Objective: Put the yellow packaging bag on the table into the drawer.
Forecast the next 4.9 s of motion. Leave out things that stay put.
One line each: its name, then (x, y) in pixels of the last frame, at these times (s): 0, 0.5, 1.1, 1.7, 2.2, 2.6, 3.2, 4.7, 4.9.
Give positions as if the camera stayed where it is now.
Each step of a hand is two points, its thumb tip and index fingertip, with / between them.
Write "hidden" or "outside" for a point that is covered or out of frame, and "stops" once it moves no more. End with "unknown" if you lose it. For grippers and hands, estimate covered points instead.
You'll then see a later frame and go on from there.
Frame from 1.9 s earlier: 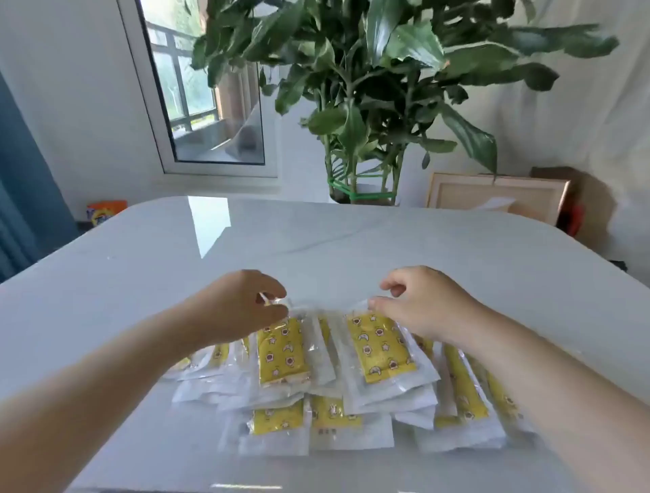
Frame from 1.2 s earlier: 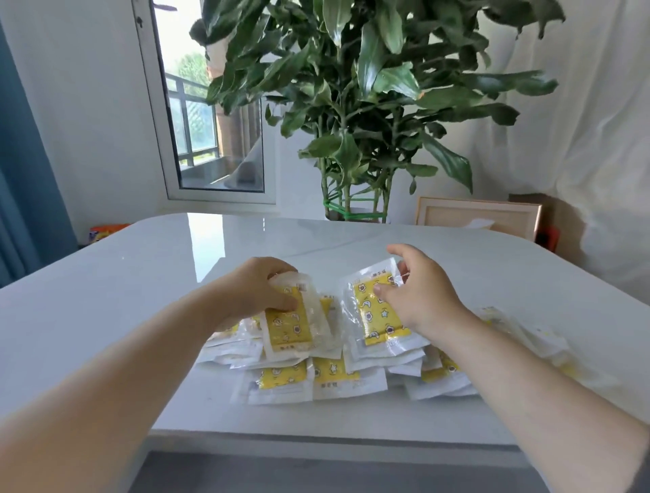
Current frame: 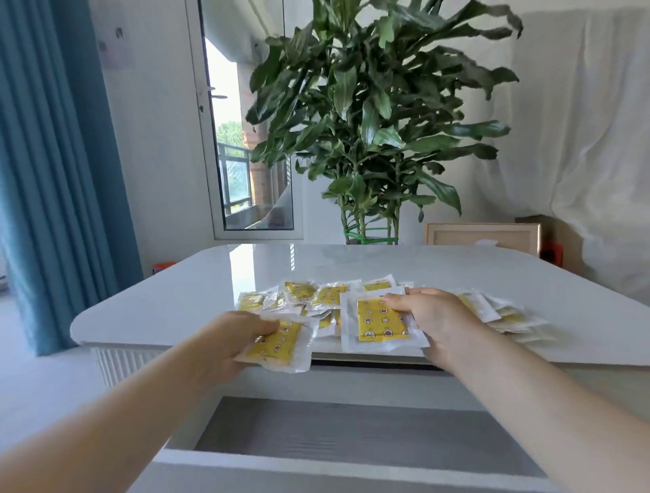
yellow packet in clear wrapper: (276, 342) (250, 406) (235, 428) (229, 414) stops
yellow packet in clear wrapper: (381, 320) (349, 367) (350, 408) (294, 435) (289, 423) (295, 424) stops
yellow packet in clear wrapper: (251, 301) (251, 301) (251, 301) (251, 301) (251, 301) (252, 300) (255, 298) (257, 416) (238, 415)
yellow packet in clear wrapper: (378, 286) (378, 286) (378, 286) (378, 286) (378, 286) (378, 286) (377, 293) (367, 402) (365, 401)
left hand: (279, 330)/(278, 325) (247, 390)/(246, 386) (230, 407)/(225, 411) (231, 363)/(237, 374) (233, 303)/(238, 316) (268, 288)/(259, 297) (262, 300)/(234, 296) (250, 421)/(254, 420) (237, 400)/(224, 394)
right hand: (380, 305)/(389, 300) (350, 351)/(357, 342) (356, 392)/(358, 385) (308, 414)/(308, 406) (291, 410)/(299, 412) (378, 283)/(381, 287) (375, 290)/(402, 292) (382, 403)/(375, 405) (379, 406)/(374, 408)

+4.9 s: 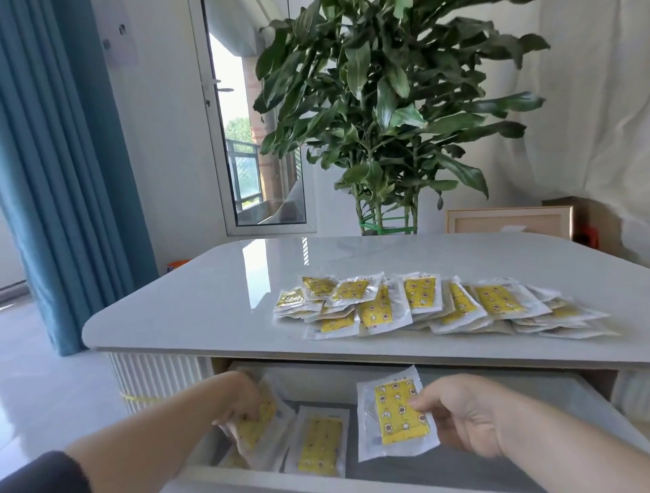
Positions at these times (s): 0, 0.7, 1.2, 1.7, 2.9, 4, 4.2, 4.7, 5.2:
yellow packet in clear wrapper: (399, 411) (357, 419) (327, 439) (327, 432) stops
yellow packet in clear wrapper: (290, 299) (290, 299) (290, 299) (290, 299) (278, 296) (252, 359) (258, 393) (264, 431) (253, 430)
yellow packet in clear wrapper: (350, 291) (350, 291) (350, 291) (350, 291) (342, 293) (368, 330) (365, 374) (373, 412) (369, 432)
left hand: (257, 408)/(242, 400) (269, 393)/(270, 366) (251, 373)/(267, 390) (280, 301)/(272, 322) (282, 301)/(274, 302) (233, 364)/(244, 360) (234, 414)/(251, 412) (240, 417)/(240, 426) (254, 398)/(244, 411)
right hand: (416, 416)/(410, 419) (374, 422)/(367, 421) (333, 429)/(343, 417) (361, 329)/(369, 346) (344, 287)/(375, 287) (393, 329)/(398, 323) (392, 377)/(379, 376) (406, 414)/(399, 410) (400, 436)/(389, 422)

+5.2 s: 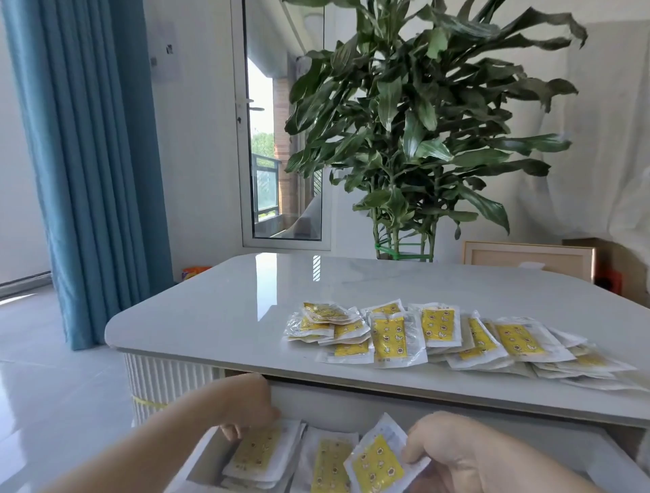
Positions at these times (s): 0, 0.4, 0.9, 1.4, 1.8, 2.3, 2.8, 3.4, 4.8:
yellow packet in clear wrapper: (380, 465) (336, 456) (329, 454) stops
yellow packet in clear wrapper: (326, 312) (326, 312) (326, 312) (326, 312) (323, 310) (306, 295) (293, 303) (273, 415) (265, 442)
yellow packet in clear wrapper: (389, 337) (389, 337) (389, 337) (389, 337) (389, 336) (396, 333) (405, 324) (405, 367) (367, 453)
left hand: (266, 416)/(256, 428) (281, 336)/(280, 355) (303, 323)/(299, 336) (331, 297)/(313, 313) (324, 313)/(308, 313) (307, 300)/(302, 299) (288, 305)/(287, 300) (261, 415)/(276, 416) (274, 361)/(274, 355)
right hand: (413, 473)/(403, 457) (370, 468)/(339, 455) (375, 410)/(378, 422) (423, 323)/(425, 327) (412, 328)/(420, 326) (419, 322)/(418, 319) (428, 326)/(419, 319) (426, 364)/(413, 351) (399, 454)/(396, 443)

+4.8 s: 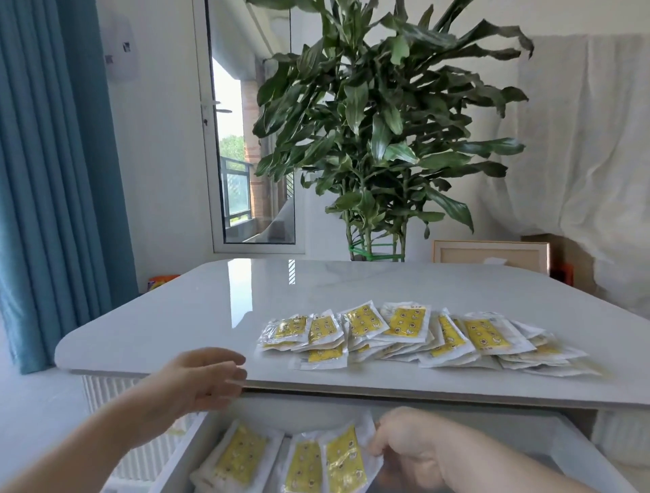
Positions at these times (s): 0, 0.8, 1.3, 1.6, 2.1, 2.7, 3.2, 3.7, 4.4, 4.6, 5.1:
yellow packet in clear wrapper: (345, 459) (293, 459) stops
yellow packet in clear wrapper: (289, 327) (289, 327) (289, 327) (289, 327) (285, 329) (274, 331) (264, 328) (251, 429) (247, 460) stops
yellow packet in clear wrapper: (363, 320) (363, 320) (363, 320) (363, 320) (354, 317) (368, 302) (401, 330) (378, 411) (373, 440) (373, 442) (372, 459)
left hand: (245, 374)/(245, 367) (262, 334)/(268, 349) (285, 319)/(270, 322) (296, 325)/(273, 331) (289, 331)/(260, 328) (268, 337)/(260, 334) (258, 332)/(253, 310) (235, 440)/(251, 414) (245, 444)/(224, 430) (231, 437)/(226, 409) (263, 407)/(255, 422)
right hand: (376, 457)/(373, 446) (341, 431)/(342, 438) (390, 318)/(391, 318) (384, 313)/(387, 313) (355, 322)/(374, 311) (367, 303)/(378, 299) (392, 329)/(391, 327) (372, 401)/(359, 400) (376, 442)/(358, 442) (377, 445)/(361, 445) (377, 458)/(363, 462)

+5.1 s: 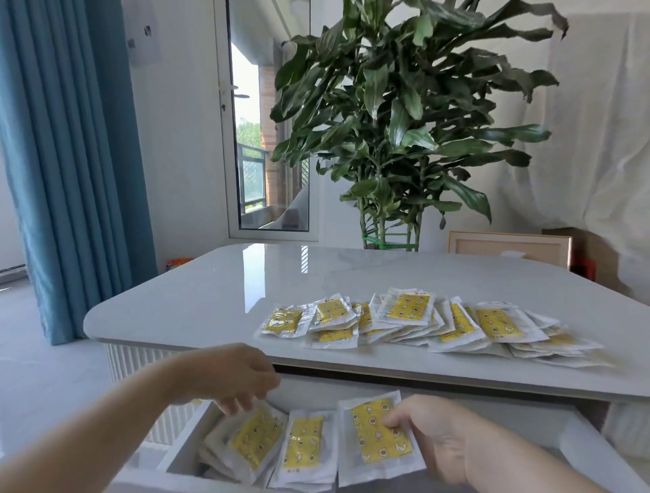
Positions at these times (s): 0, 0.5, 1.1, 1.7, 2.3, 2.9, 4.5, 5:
yellow packet in clear wrapper: (379, 431) (335, 437) (315, 433) (322, 423) stops
yellow packet in clear wrapper: (283, 321) (283, 321) (283, 321) (282, 324) (281, 326) (268, 292) hidden hidden
yellow packet in clear wrapper: (408, 306) (408, 306) (408, 306) (408, 306) (409, 307) (436, 295) hidden hidden
left hand: (276, 378)/(268, 392) (234, 295)/(262, 326) (241, 289)/(269, 323) (307, 299)/(294, 309) (298, 311)/(275, 309) (266, 287)/(268, 292) unknown
right hand: (383, 432)/(370, 435) (343, 441)/(340, 434) (325, 416)/(345, 415) (442, 289)/(448, 292) (407, 302)/(430, 307) (446, 294)/(455, 283) unknown

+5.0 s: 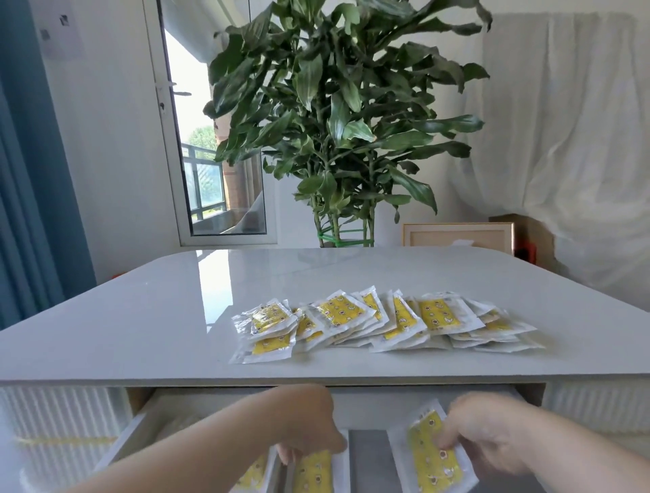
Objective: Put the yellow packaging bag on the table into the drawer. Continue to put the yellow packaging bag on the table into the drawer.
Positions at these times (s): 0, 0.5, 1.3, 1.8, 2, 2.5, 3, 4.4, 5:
yellow packet in clear wrapper: (268, 317) (268, 317) (273, 317) (266, 320) (263, 316) (247, 297) (298, 452) (320, 483) (320, 483)
yellow packet in clear wrapper: (339, 310) (339, 310) (339, 310) (343, 312) (347, 310) (378, 306) (417, 412) (411, 475) (391, 478)

